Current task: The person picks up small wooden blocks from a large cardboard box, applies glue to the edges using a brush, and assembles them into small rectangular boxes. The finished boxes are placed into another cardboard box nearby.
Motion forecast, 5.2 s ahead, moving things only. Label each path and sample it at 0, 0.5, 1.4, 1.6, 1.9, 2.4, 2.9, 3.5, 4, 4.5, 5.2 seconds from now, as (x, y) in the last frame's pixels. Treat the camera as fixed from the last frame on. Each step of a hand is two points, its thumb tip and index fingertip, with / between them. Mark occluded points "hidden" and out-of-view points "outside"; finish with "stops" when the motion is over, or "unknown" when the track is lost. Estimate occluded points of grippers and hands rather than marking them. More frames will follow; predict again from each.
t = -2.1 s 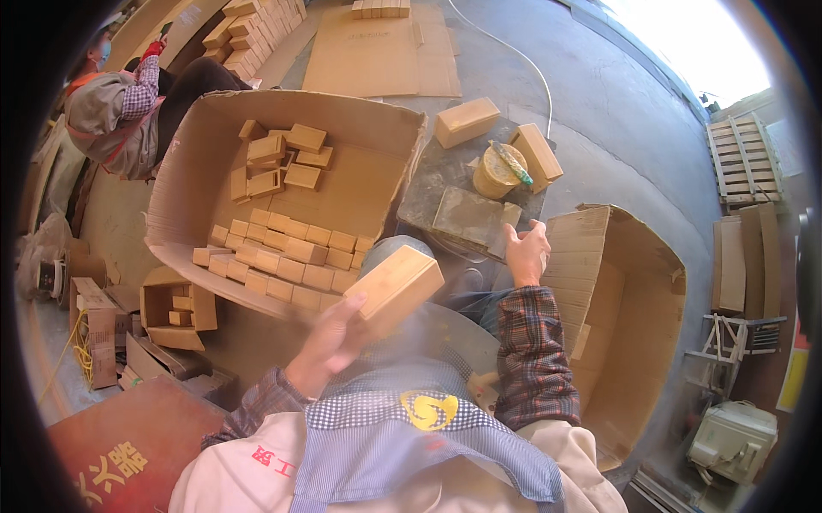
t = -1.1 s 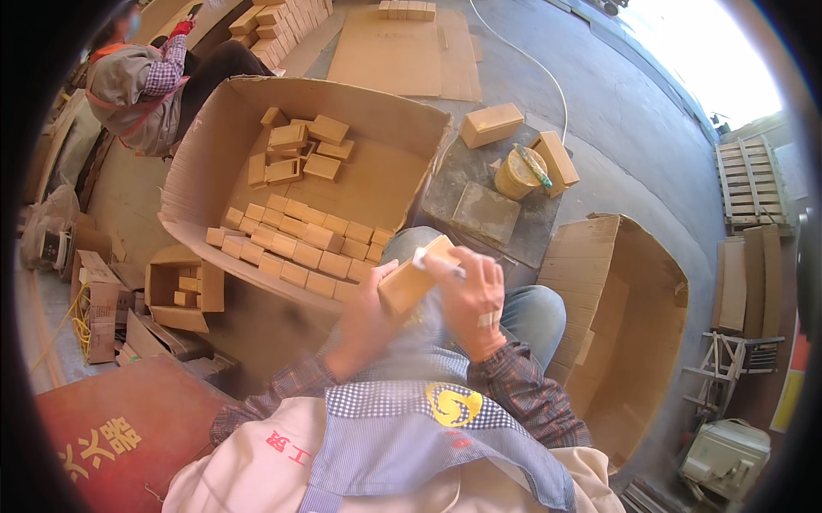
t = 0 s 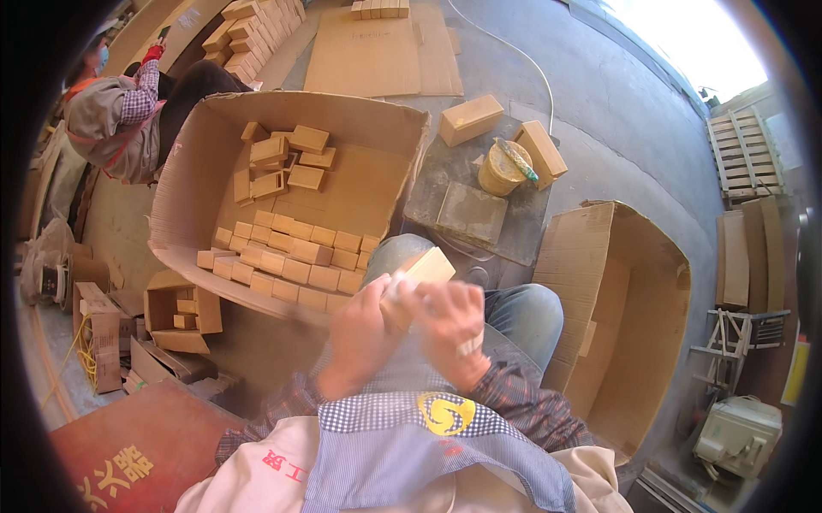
small rectangular wooden box: (419, 280) (412, 290) (413, 289) (413, 286) (410, 285) (405, 284) (406, 282) (400, 293) (437, 288) (437, 306) (420, 303)
flat metal scraper blade: (401, 282) (431, 270) (486, 233) (515, 202) (528, 217) stops
gray sanding pad with yellow backing: (471, 213) (471, 213) (471, 213) (471, 213) (460, 211) (435, 248) (413, 286) (433, 273) (478, 217) stops
left hand: (405, 314)/(385, 274) (405, 317)/(385, 275) (402, 319)/(384, 275) (402, 319)/(383, 272) (399, 318)/(379, 274) (402, 311)/(379, 273) (405, 310)/(385, 275) (403, 316)/(385, 276) (393, 303)/(408, 282) (427, 336)/(414, 279) (420, 329)/(410, 283)
right hand: (431, 298)/(421, 273) (442, 294)/(427, 267) (489, 251)/(478, 230) (492, 231)/(497, 205) (453, 236)/(463, 194) (451, 265)/(435, 233) (428, 303)/(416, 271) (441, 293)/(429, 270) (479, 260)/(455, 243) (465, 330)/(469, 265) (443, 329)/(462, 264)

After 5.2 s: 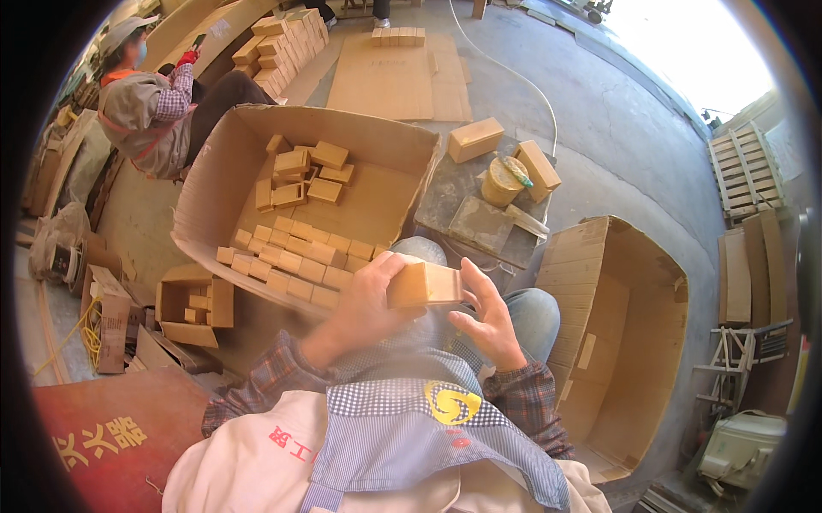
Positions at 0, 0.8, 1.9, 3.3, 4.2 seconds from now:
small rectangular wooden box: (425, 286) (428, 297) (449, 295) (409, 266) (412, 269)
green-handled putty knife: (515, 171) (515, 171) (515, 171) (501, 185) (417, 276)
left hand: (424, 311)/(418, 268) (427, 316)/(429, 274) (409, 303)/(414, 296) (405, 286)/(390, 246) (410, 289)/(391, 249)
right hand: (445, 315)/(464, 260) (436, 315)/(448, 276) (443, 316)/(467, 288) (501, 200)/(506, 196) (429, 298)/(429, 287)

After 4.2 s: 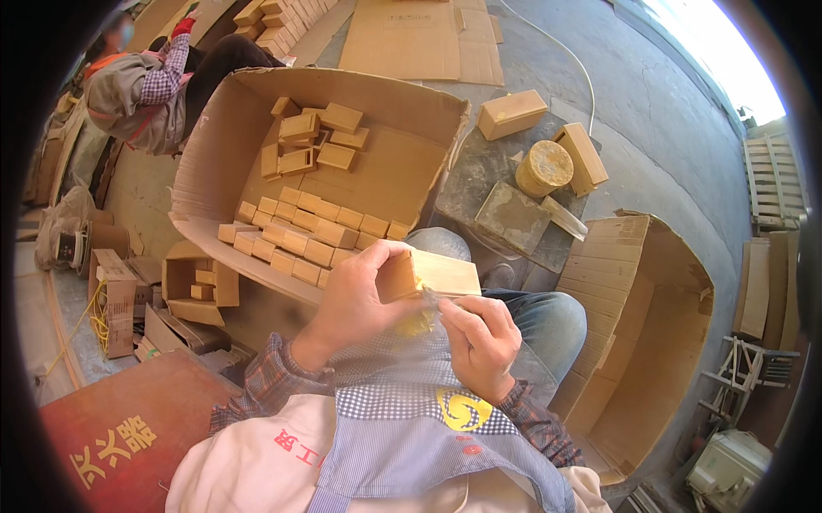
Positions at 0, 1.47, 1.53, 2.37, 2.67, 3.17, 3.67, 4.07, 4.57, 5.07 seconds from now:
small rectangular wooden box: (429, 280) (418, 303) (417, 305) (382, 341) (392, 343) (398, 349) (404, 367) (408, 373) (420, 349) (420, 338)
gray sanding pad with yellow backing: (512, 217) (512, 217) (512, 217) (512, 217) (502, 218) (489, 309) (438, 358) (443, 354) (476, 348) (476, 348)
green-handled putty knife: (434, 301) (541, 154) (546, 167) stops
left hand: (425, 304)/(405, 253) (421, 290)/(427, 251) (421, 290)/(430, 253) (385, 319)/(402, 290) (397, 330)/(418, 303) (409, 336)/(425, 313) (418, 361)/(432, 335) (423, 373)/(438, 338) (436, 336)/(442, 315) (436, 331)/(444, 310)
right hand: (446, 316)/(448, 307) (540, 155)/(545, 157) (517, 180)/(520, 176) (446, 282)/(473, 271) (495, 220)/(513, 197) (494, 283)/(492, 273) (429, 353)/(429, 341) (438, 329)/(440, 323) (509, 297)/(520, 284) (548, 176)/(561, 179)

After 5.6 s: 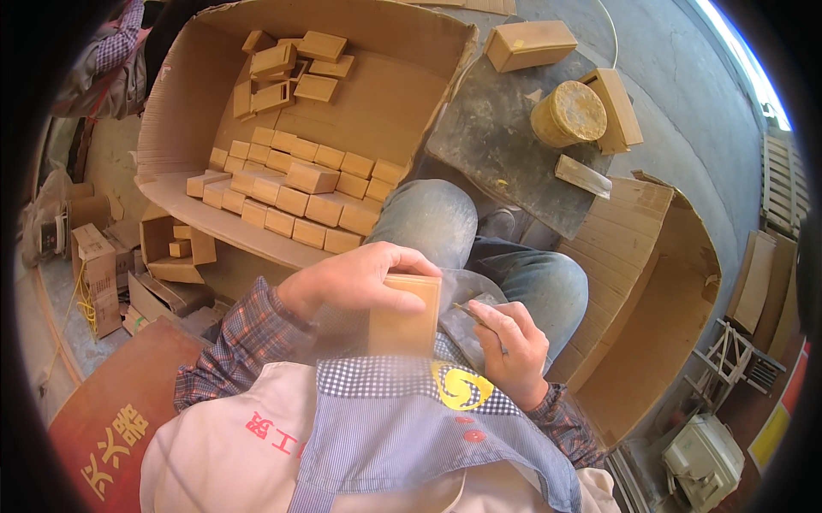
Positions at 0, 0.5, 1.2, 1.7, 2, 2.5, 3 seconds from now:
green-handled putty knife: (482, 318) (482, 309) (483, 304) (483, 301) (483, 307) (466, 312) (582, 96)
right hand: (478, 324)/(474, 302) (471, 321)/(457, 298) (473, 318)/(461, 297) (473, 318)/(460, 298) (471, 322)/(459, 303) (475, 319)/(468, 305) (581, 116)/(586, 105)

